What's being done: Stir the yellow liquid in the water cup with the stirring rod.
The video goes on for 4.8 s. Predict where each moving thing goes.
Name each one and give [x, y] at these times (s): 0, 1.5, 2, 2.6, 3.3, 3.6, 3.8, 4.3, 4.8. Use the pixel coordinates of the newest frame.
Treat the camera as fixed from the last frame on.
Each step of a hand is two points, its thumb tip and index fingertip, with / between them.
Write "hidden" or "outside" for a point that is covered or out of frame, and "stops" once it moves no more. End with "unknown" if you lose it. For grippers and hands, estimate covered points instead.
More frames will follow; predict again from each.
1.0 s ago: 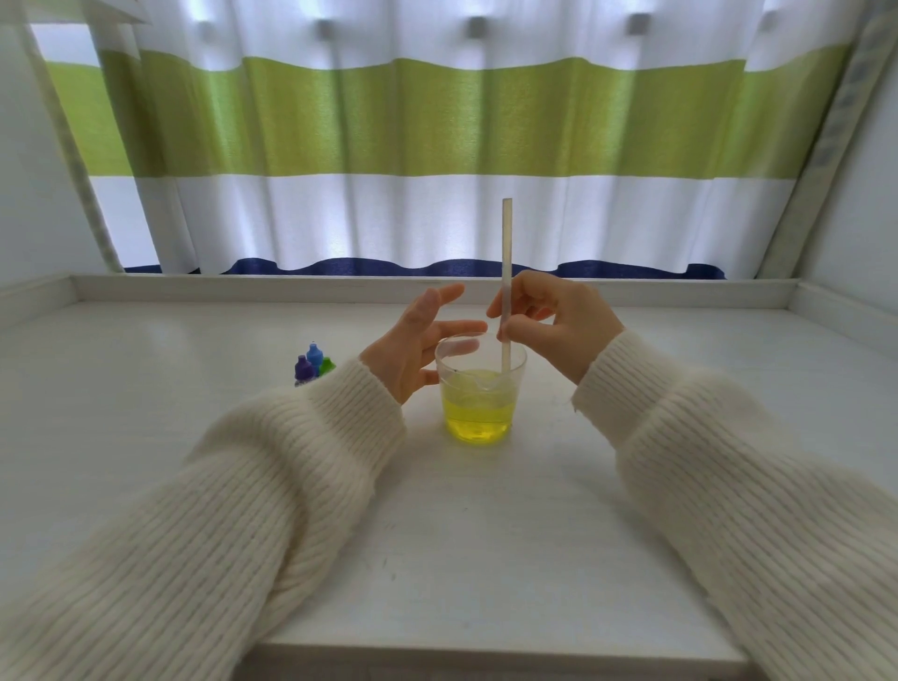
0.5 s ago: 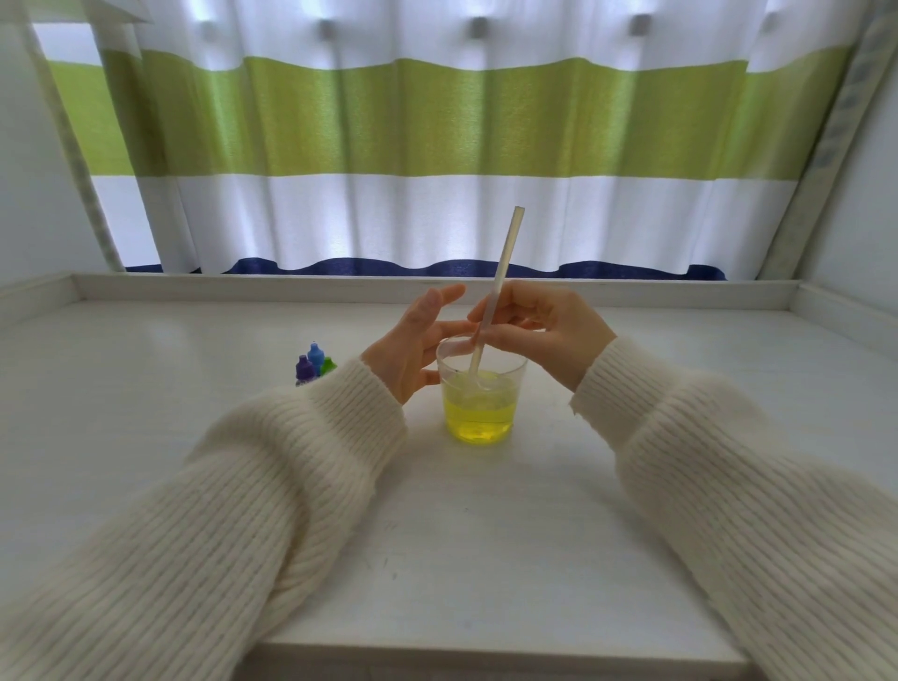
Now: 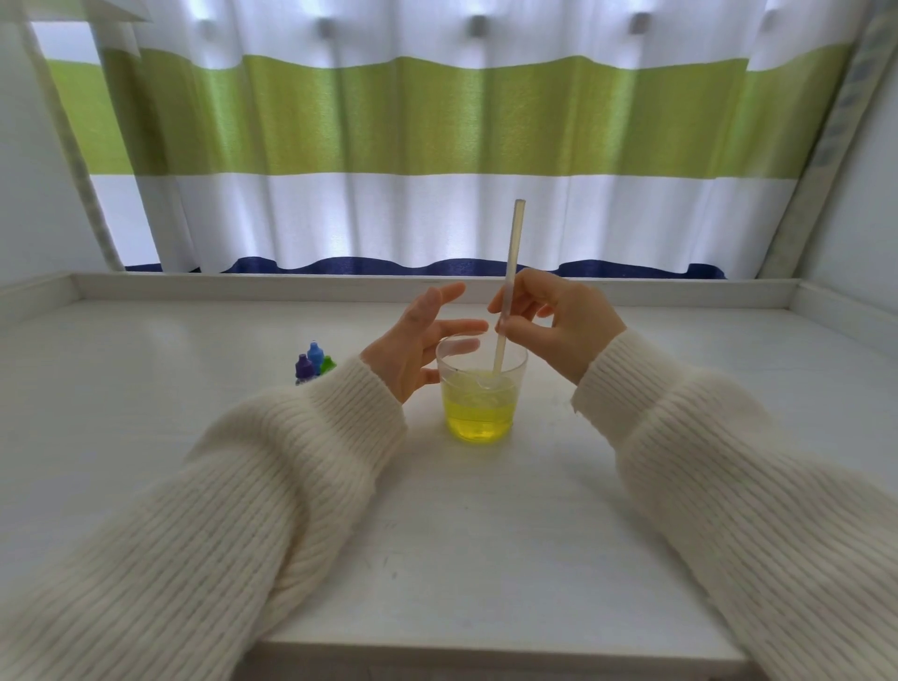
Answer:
translucent stirring rod: [507, 302] [503, 301] [491, 306] [505, 300] [489, 304] [496, 303] [502, 301] [504, 285] [532, 252]
right hand: [497, 317]/[491, 312] [491, 319]/[484, 313] [478, 321]/[470, 311] [496, 320]/[489, 313] [473, 320]/[467, 309] [487, 316]/[480, 307] [493, 318]/[488, 308] [489, 303]/[483, 293] [521, 263]/[510, 246]

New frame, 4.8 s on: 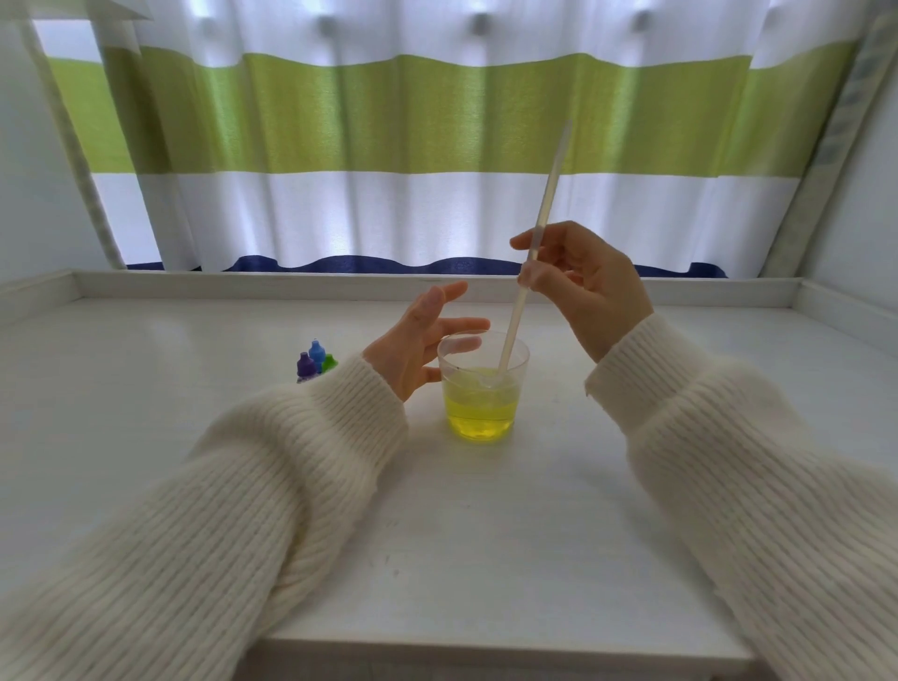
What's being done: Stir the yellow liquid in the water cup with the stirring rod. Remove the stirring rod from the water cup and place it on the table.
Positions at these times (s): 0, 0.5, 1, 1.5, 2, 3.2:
translucent stirring rod: [535, 250] [555, 241] [561, 230] [577, 303] [557, 411] [542, 421]
left hand: [443, 284]/[467, 278] [444, 283]/[468, 279] [443, 284]/[469, 278] [444, 285]/[470, 279] [444, 285]/[470, 281] [414, 237]/[456, 260]
right hand: [524, 261]/[512, 244] [547, 257]/[529, 240] [550, 250]/[535, 231] [570, 320]/[553, 304] [556, 402]/[531, 401] [578, 294]/[559, 281]

